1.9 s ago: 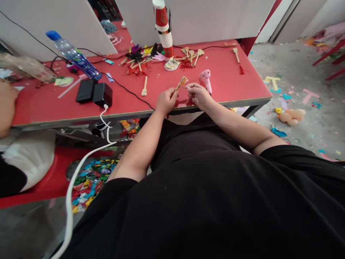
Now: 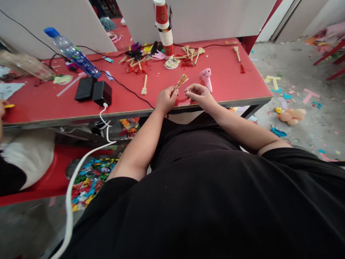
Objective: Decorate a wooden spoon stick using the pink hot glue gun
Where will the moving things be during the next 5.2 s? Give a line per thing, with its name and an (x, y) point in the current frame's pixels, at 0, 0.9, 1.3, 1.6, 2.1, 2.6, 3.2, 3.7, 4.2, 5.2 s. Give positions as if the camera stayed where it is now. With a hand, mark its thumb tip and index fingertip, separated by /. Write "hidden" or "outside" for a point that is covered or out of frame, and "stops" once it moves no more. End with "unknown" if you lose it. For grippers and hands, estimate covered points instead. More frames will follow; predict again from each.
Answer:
right hand: (183, 92)/(186, 91) (183, 95)/(184, 89) (183, 95)/(188, 91) (186, 85)/(190, 92) (191, 89)/(193, 96) (185, 101)/(189, 96) (184, 104)/(186, 104) (186, 101)/(183, 99) (186, 102)/(185, 103) (184, 107)/(183, 106)

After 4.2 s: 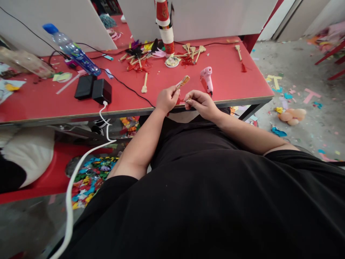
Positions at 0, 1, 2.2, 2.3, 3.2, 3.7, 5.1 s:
right hand: (187, 100)/(186, 101) (184, 105)/(184, 105) (185, 106)/(182, 102) (185, 106)/(184, 104) (226, 48)/(211, 74) (196, 87)/(191, 96) (197, 81)/(199, 83)

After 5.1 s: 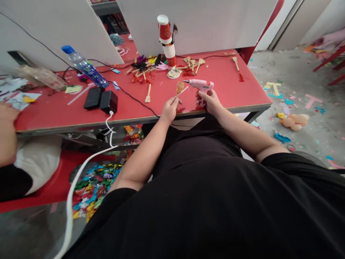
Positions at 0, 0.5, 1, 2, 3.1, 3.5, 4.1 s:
wooden spoon stick: (178, 92) (180, 109) (180, 111) (185, 115) (181, 116) stops
pink hot glue gun: (201, 86) (218, 111) (202, 119) (208, 123) (207, 119) stops
left hand: (178, 94)/(180, 104) (191, 120)/(188, 128) (187, 122)/(185, 133) (190, 127)/(187, 135) (187, 128)/(185, 136) stops
right hand: (196, 92)/(199, 93) (204, 119)/(198, 117) (191, 124)/(198, 126) (201, 123)/(210, 126) (200, 121)/(201, 120) (200, 120)/(201, 119) (198, 118)/(199, 118)

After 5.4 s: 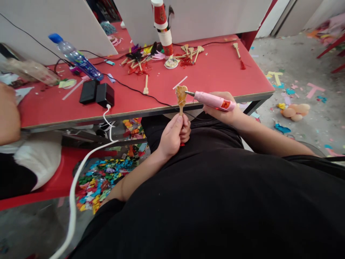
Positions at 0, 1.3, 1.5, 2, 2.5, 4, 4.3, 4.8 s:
pink hot glue gun: (213, 101) (209, 105) (209, 106) (209, 106) (207, 108) (209, 102) stops
left hand: (186, 113)/(184, 126) (184, 118)/(181, 131) (183, 117)/(180, 131) (182, 117)/(179, 130) (182, 116)/(179, 130) (184, 118)/(182, 132) stops
right hand: (200, 110)/(204, 109) (193, 111)/(204, 113) (194, 111)/(202, 114) (193, 113)/(201, 115) (191, 115)/(200, 117) (193, 105)/(200, 110) (193, 107)/(197, 110) (191, 110)/(204, 112)

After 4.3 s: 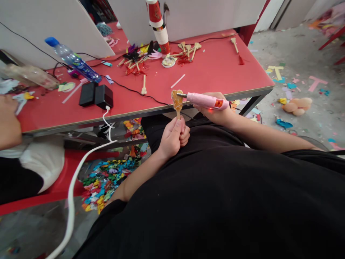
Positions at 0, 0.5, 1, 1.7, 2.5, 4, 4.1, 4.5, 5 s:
right hand: (190, 106)/(196, 108) (189, 109)/(202, 110) (188, 113)/(199, 115) (192, 105)/(200, 104) (189, 105)/(201, 108) (191, 110)/(204, 111) (191, 111)/(204, 110) (191, 112)/(202, 111) (190, 116)/(202, 115)

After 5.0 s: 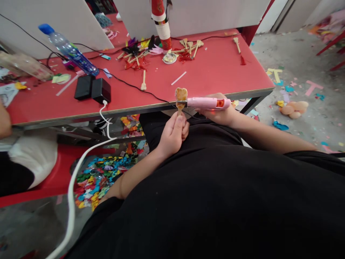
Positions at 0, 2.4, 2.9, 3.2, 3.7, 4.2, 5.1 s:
pink hot glue gun: (208, 104) (207, 95) stops
right hand: (191, 114)/(203, 113) (191, 106)/(198, 107) (191, 106)/(197, 106) (192, 106)/(199, 108) (192, 107)/(198, 108) stops

